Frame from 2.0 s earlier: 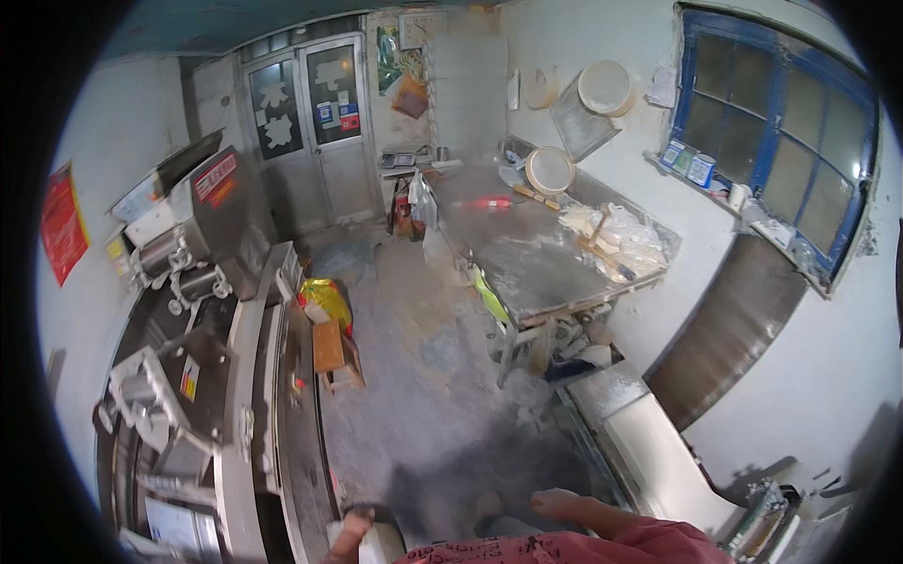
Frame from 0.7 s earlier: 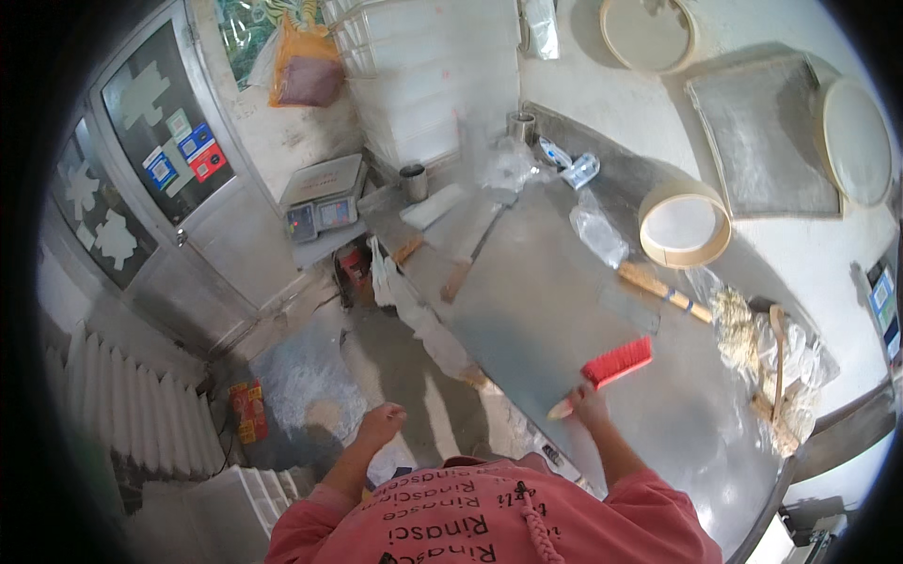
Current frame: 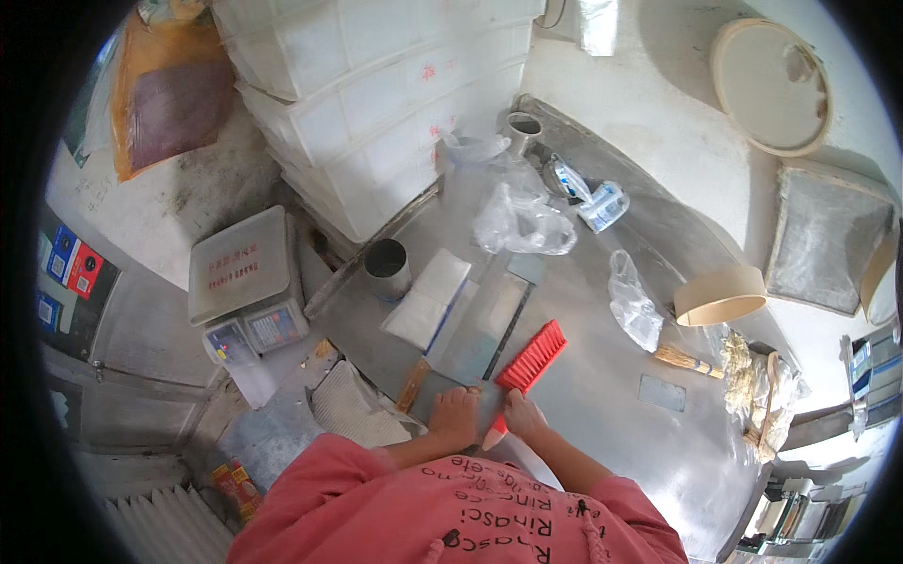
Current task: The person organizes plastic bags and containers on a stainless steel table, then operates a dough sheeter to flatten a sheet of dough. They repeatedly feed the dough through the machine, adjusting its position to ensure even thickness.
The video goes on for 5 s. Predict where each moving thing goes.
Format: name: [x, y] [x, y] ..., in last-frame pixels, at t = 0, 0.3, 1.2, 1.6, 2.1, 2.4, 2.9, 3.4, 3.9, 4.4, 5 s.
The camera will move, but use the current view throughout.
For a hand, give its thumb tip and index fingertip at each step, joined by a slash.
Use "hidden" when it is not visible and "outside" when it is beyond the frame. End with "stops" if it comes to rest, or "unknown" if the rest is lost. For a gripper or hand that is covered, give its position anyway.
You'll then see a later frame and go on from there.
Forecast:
small steel cup: [388, 268] [388, 268] [420, 241] [579, 217] [645, 231] [627, 239] hidden hidden hidden hidden hidden
tall steel canister with blue rim: [463, 172] [463, 172] [454, 166] [641, 142] [710, 212] [685, 216] [668, 207] [658, 208] [646, 217] [651, 212] [651, 212]
small metal bowl: hidden hidden hidden hidden [553, 179] [553, 179] [549, 183] [537, 183] [529, 179] [541, 177] [559, 169]
crumpled white and blue packet: [569, 179] [569, 179] [569, 179] [569, 179] [569, 179] [569, 179] [565, 183] [551, 179] [544, 174] [552, 177] [556, 153]
left hand: [480, 414]/[471, 403] [397, 305]/[393, 288] [410, 273]/[405, 268] [552, 254]/[561, 245] [640, 247]/[640, 246] [612, 239]/[620, 209] [539, 167]/[523, 156] [522, 165]/[516, 174] [509, 170]/[509, 178] [520, 174]/[522, 190] [504, 231]/[511, 199]
right hand: [504, 401]/[509, 397] [491, 387]/[489, 381] [455, 193]/[455, 185] [658, 171]/[664, 167] [725, 224]/[732, 229] [695, 224]/[703, 228] [678, 212]/[688, 213] [669, 214]/[682, 212] [651, 206]/[655, 201] [585, 207]/[584, 212] [565, 146]/[562, 142]

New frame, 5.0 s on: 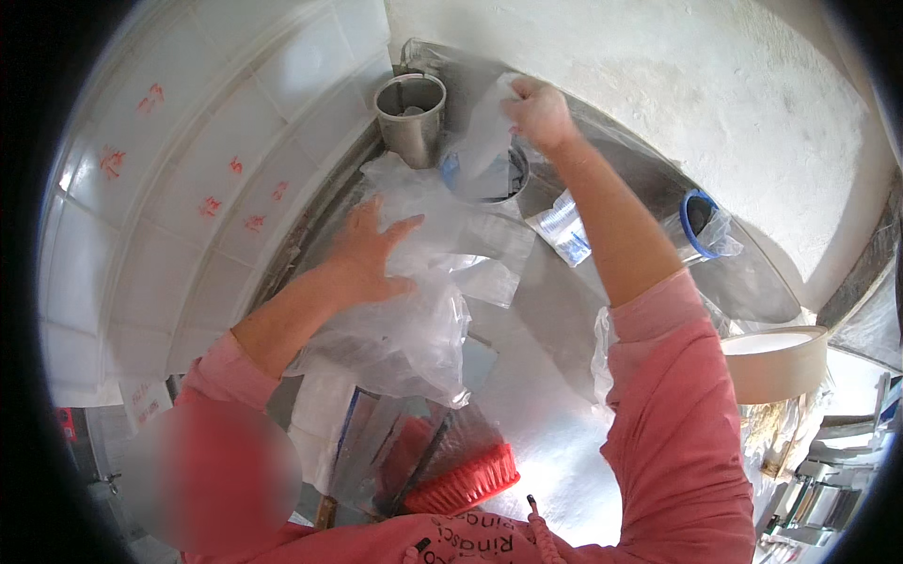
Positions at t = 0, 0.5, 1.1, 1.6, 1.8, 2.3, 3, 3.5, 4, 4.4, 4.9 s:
crumpled white and blue packet: [487, 130] [486, 128] [505, 131] stops
crumpled clear plastic bag: [409, 204] [345, 143] [308, 210] [244, 241] [298, 317] [333, 443] [333, 486] stops
clear plastic bag with handles: [402, 338] [402, 338] [402, 338] [402, 338] [402, 338] [402, 338] [332, 291] [403, 430] [266, 422] stops
flat clear plastic bag: [487, 261] [487, 261] [488, 215] [520, 249] [538, 382] [503, 455] [531, 395] [479, 469] [455, 495] [474, 445] [474, 403]
left hand: [412, 294]/[420, 229] [302, 166]/[302, 165] [244, 208]/[268, 183] [174, 220]/[245, 186] [216, 238]/[304, 213] [245, 401]/[244, 378] [230, 224]/[253, 217] [336, 443]/[359, 422] [400, 489]/[398, 445] [390, 355]/[405, 365] [394, 372]/[402, 376]
right hand: [507, 111]/[503, 101] [495, 131]/[487, 104] [518, 201]/[511, 193] [536, 221]/[534, 183] [519, 305]/[470, 287] [557, 466]/[549, 447] [597, 414]/[581, 406] [486, 409]/[470, 391] [474, 502]/[461, 487] [580, 409]/[571, 402] [586, 409]/[601, 391]

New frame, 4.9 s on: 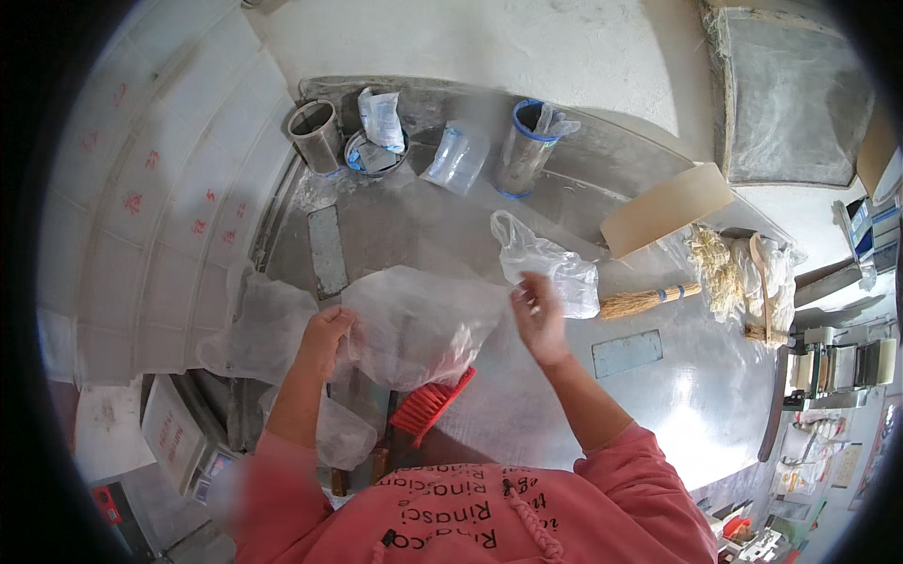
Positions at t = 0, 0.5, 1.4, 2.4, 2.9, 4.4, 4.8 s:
flat clear plastic bag: [420, 324] [407, 315] [402, 315] [397, 306] [406, 272] [306, 118] [306, 118]
white plastic bag with handles: [549, 268] [518, 254] [263, 258] [319, 238] stops
left hand: [350, 314]/[358, 319] [372, 295]/[350, 257] [211, 265]/[202, 260] [384, 317]/[382, 306] [397, 286]/[395, 264] [324, 234]/[308, 208] [364, 467]/[345, 440]
right hand: [507, 297]/[517, 281] [545, 260]/[532, 246] [446, 314]/[461, 275] [422, 312]/[416, 298] [414, 286]/[411, 253] [522, 146]/[533, 133] [490, 194]/[505, 167]

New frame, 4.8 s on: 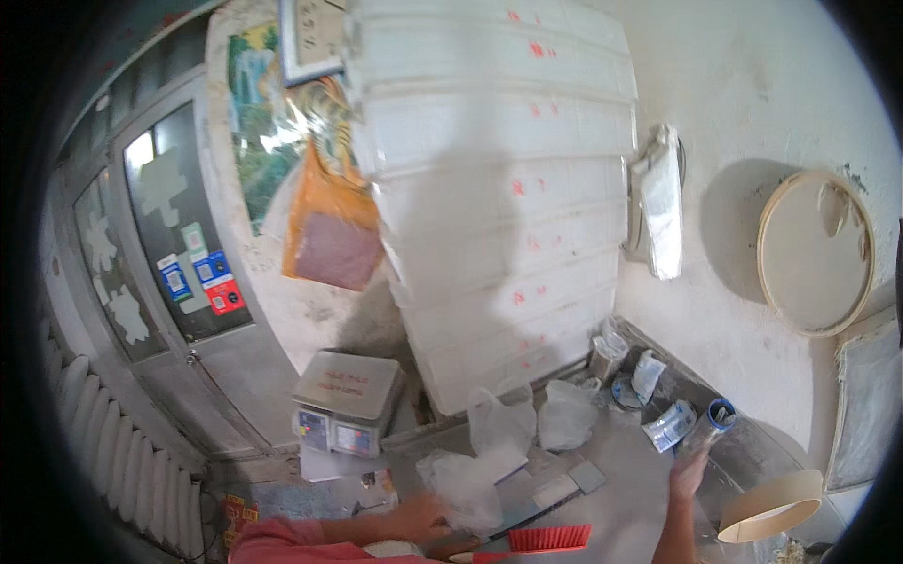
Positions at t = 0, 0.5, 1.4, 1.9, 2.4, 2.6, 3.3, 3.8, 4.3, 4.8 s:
red hand brush: [543, 540] [542, 536] [567, 516] [576, 518] stops
straw whisk broom: outside outside outside outside outside outside outside outside [804, 544] outside
flat metal scraper: outside outside outside outside outside outside [653, 487] [662, 491] stops
left hand: [449, 537]/[458, 516] outside/[473, 554] [509, 552]/[511, 532] outside outside outside [618, 491]/[615, 483] outside outside outside
right hand: [674, 458]/[693, 446] outside outside outside outside outside outside outside [794, 563]/[804, 546] unknown

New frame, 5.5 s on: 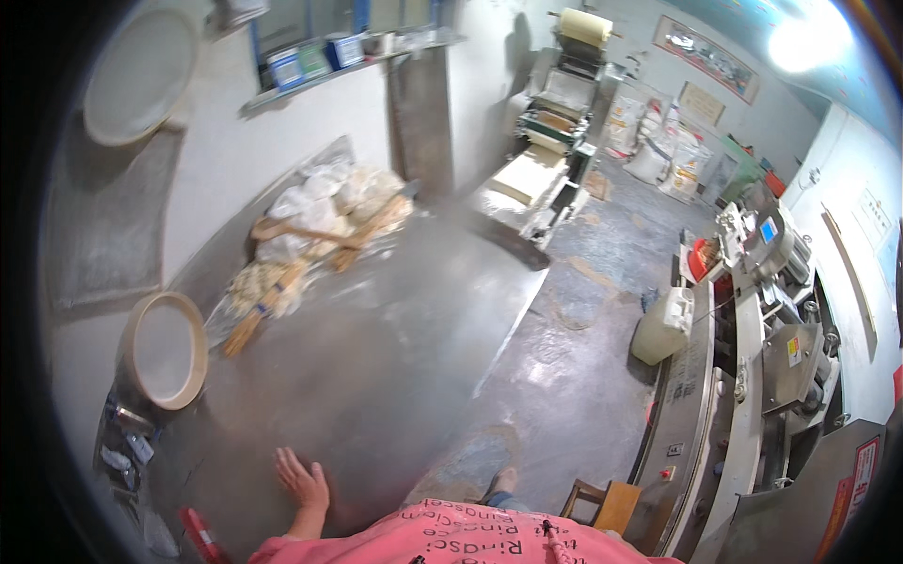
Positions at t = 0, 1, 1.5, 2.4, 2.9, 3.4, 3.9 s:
left hand: [317, 468]/[288, 451] [583, 244]/[572, 224] [594, 225]/[583, 223] [616, 86]/[613, 72] [611, 77]/[609, 70] [619, 76]/[612, 73] [598, 55]/[593, 52]
right hand: [583, 538]/[587, 539] [668, 373]/[668, 379] [674, 260]/[674, 263] [674, 221]/[676, 225] [651, 164]/[650, 166] [623, 106]/[620, 106] [599, 91]/[597, 93]

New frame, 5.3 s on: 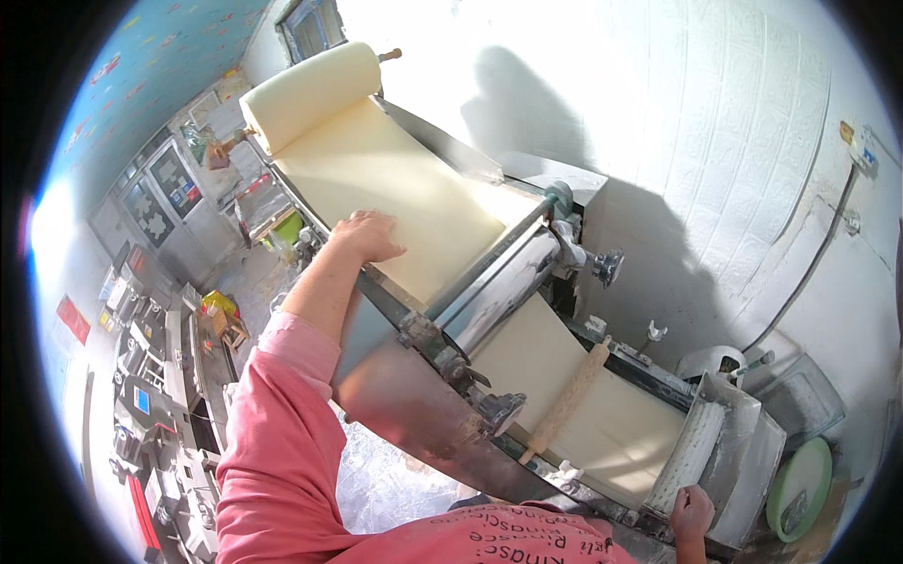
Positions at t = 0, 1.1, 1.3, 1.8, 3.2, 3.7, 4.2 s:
left hand: [402, 252]/[390, 220] [384, 242]/[378, 211] [381, 240]/[379, 208] [375, 237]/[374, 207] [385, 242]/[380, 210] stops

